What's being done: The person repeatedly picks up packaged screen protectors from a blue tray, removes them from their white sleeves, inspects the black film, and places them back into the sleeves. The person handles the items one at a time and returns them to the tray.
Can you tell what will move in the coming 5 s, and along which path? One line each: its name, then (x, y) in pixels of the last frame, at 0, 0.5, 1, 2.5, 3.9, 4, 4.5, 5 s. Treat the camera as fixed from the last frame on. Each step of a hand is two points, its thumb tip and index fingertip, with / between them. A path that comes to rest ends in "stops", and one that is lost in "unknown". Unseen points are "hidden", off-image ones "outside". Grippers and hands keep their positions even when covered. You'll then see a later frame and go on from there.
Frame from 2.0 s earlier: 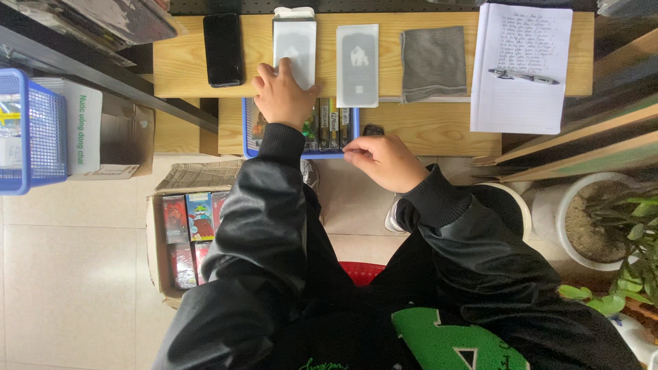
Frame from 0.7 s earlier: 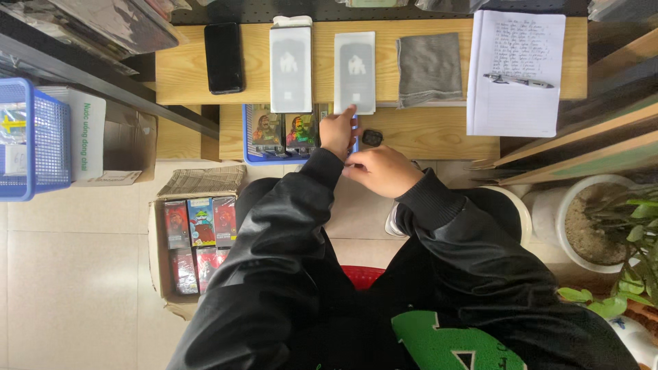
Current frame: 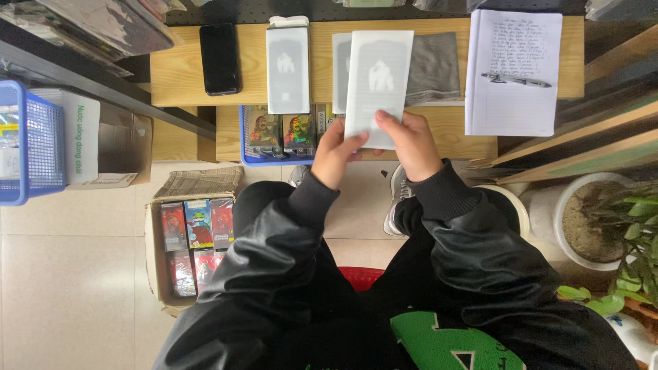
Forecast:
white translucent sleeve: (377, 88) (338, 131) (349, 146) (384, 191) (360, 172) (357, 171) (345, 158) (338, 153)
black screen protector with gorilla logo: hidden hidden hidden (406, 138) (375, 166) (372, 160) (356, 144) (348, 139)
left hand: (373, 135)/(369, 130) (298, 104)/(363, 106) (321, 123)/(366, 91) (385, 162)/(424, 182) (358, 129)/(407, 151) (358, 122)/(402, 145) (334, 119)/(380, 120) (321, 110)/(369, 116)
right hand: (376, 118)/(370, 127) (344, 164)/(344, 183) (346, 197)/(350, 197) (424, 141)/(388, 104) (394, 130)/(372, 111) (404, 118)/(374, 100) (381, 139)/(377, 96) (364, 165)/(346, 123)

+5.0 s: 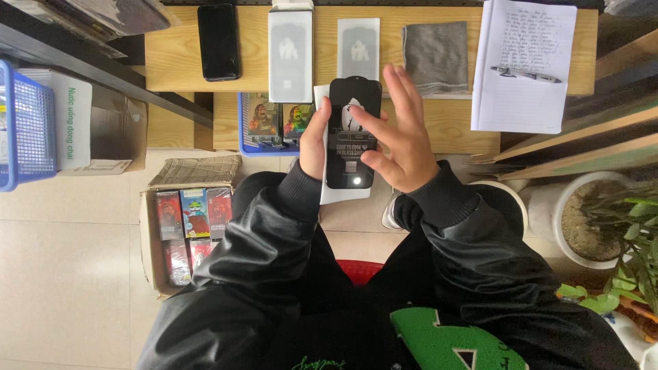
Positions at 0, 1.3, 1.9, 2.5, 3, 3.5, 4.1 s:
black screen protector with gorilla logo: (353, 133) (358, 138) (339, 124) (354, 139) (354, 136) (346, 128) (366, 148)
left hand: (325, 101)/(375, 108) (331, 105)/(368, 106) (312, 91)/(357, 95) (340, 93)/(382, 105) (334, 104)/(376, 121) (319, 87)/(367, 95) (356, 115)/(389, 147)
right hand: (369, 161)/(351, 115) (375, 155)/(353, 119) (350, 205)/(324, 161) (367, 165)/(342, 124) (381, 157)/(371, 105) (339, 194)/(315, 157) (386, 148)/(367, 102)

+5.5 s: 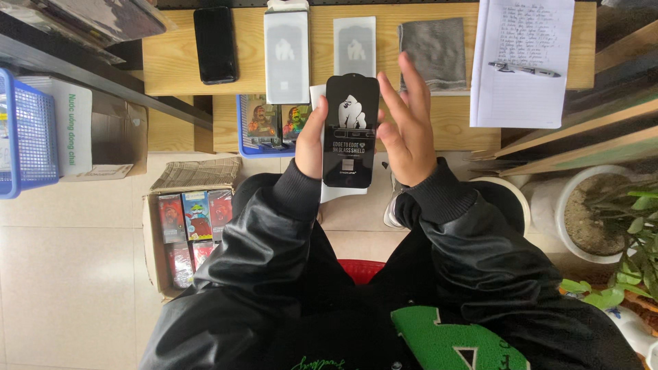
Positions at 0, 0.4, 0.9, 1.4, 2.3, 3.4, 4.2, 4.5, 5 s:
white translucent sleeve: (338, 146) (329, 141) (327, 131) (291, 122) (306, 123) (335, 140) (345, 147) (351, 152) (349, 139)
black screen protector with gorilla logo: (350, 131) (340, 126) (329, 128) (294, 111) (307, 110) (332, 125) (363, 146) (369, 150) (366, 142)
left hand: (323, 102)/(372, 101) (310, 99)/(349, 89) (294, 98)/(360, 91) (251, 92)/(276, 66) (261, 92)/(285, 70) (296, 93)/(328, 74) (345, 113)/(370, 89) (372, 134)/(379, 97) (387, 139)/(366, 84)
right hand: (386, 132)/(380, 80) (374, 145)/(366, 91) (368, 152)/(353, 103) (363, 172)/(332, 138) (358, 188)/(326, 156) (352, 221)/(324, 188) (375, 168)/(352, 133) (389, 152)/(368, 116) (381, 123)/(384, 83)

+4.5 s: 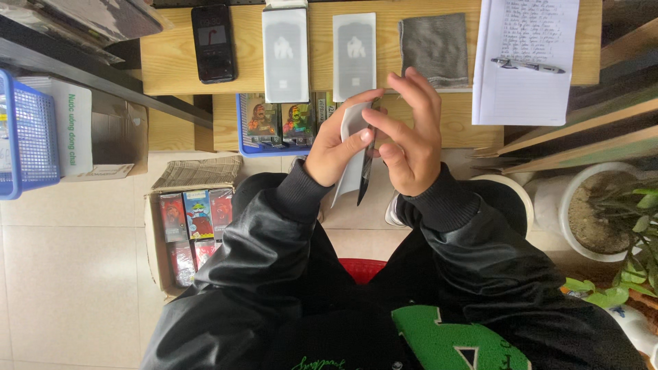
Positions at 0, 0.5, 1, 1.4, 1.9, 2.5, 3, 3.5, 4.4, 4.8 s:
white translucent sleeve: (350, 152) (348, 138) stops
black screen protector with gorilla logo: (368, 150) (365, 141) (385, 141) (406, 138) (404, 142) (401, 137) stops
left hand: (371, 134)/(378, 95) (386, 138)/(364, 83) (373, 123)/(361, 81) (366, 122)/(361, 91) (369, 123)/(367, 91) (366, 117)/(370, 92) stops
right hand: (387, 153)/(366, 115) (380, 123)/(383, 81) (411, 98)/(392, 80) (443, 92)/(401, 77) (443, 103)/(400, 85) (437, 92)/(393, 80) (439, 93)/(393, 81) (437, 96)/(393, 80) stops

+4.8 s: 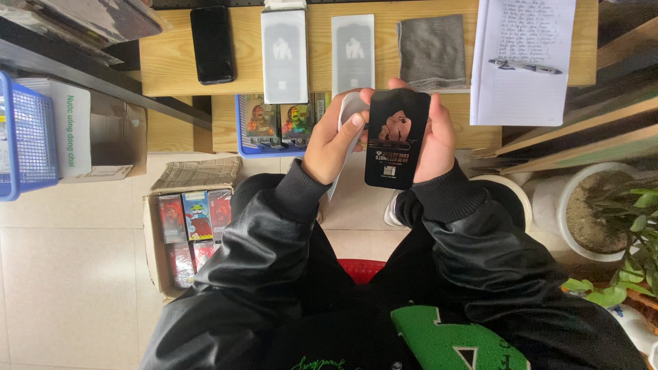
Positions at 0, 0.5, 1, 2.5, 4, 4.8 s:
white translucent sleeve: (345, 136) (346, 136) (347, 137) (350, 152) (344, 155) (344, 154)
black screen protector with gorilla logo: (396, 139) (395, 137) (395, 136) (367, 123) (360, 131) (357, 128)
left hand: (361, 118)/(368, 97) (360, 116)/(368, 97) (358, 116)/(367, 99) (351, 119)/(384, 115) (324, 111)/(383, 133) (323, 110)/(379, 126)
right hand: (434, 101)/(392, 85) (432, 98)/(389, 84) (430, 94)/(387, 80) (398, 106)/(396, 77) (391, 128)/(396, 88) (389, 127)/(393, 84)

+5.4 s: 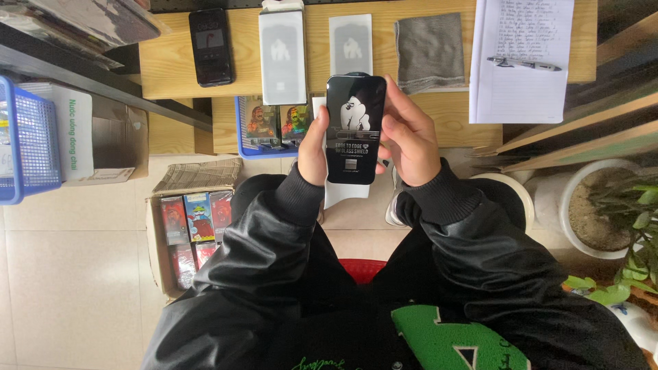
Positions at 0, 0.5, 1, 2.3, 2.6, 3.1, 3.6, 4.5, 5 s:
white translucent sleeve: (342, 154) (342, 154) (342, 154) (338, 149) (331, 148) (338, 153) (341, 152) (330, 144) (339, 152)
black screen protector with gorilla logo: (355, 128) (355, 129) (354, 129) (345, 119) (333, 112) (353, 130) (357, 133) (336, 113) (352, 126)
left hand: (321, 110)/(375, 123) (320, 111)/(375, 127) (318, 110)/(379, 130) (312, 106)/(366, 108) (301, 99)/(352, 94) (330, 107)/(363, 96) (333, 111)/(370, 118) (301, 96)/(352, 97) (325, 106)/(369, 106)
right hand: (385, 126)/(389, 84) (387, 127)/(390, 85) (386, 129)/(389, 85) (385, 128)/(380, 89) (336, 203)/(310, 168) (360, 168)/(335, 127) (370, 177)/(356, 121) (336, 208)/(305, 178) (353, 179)/(326, 141)

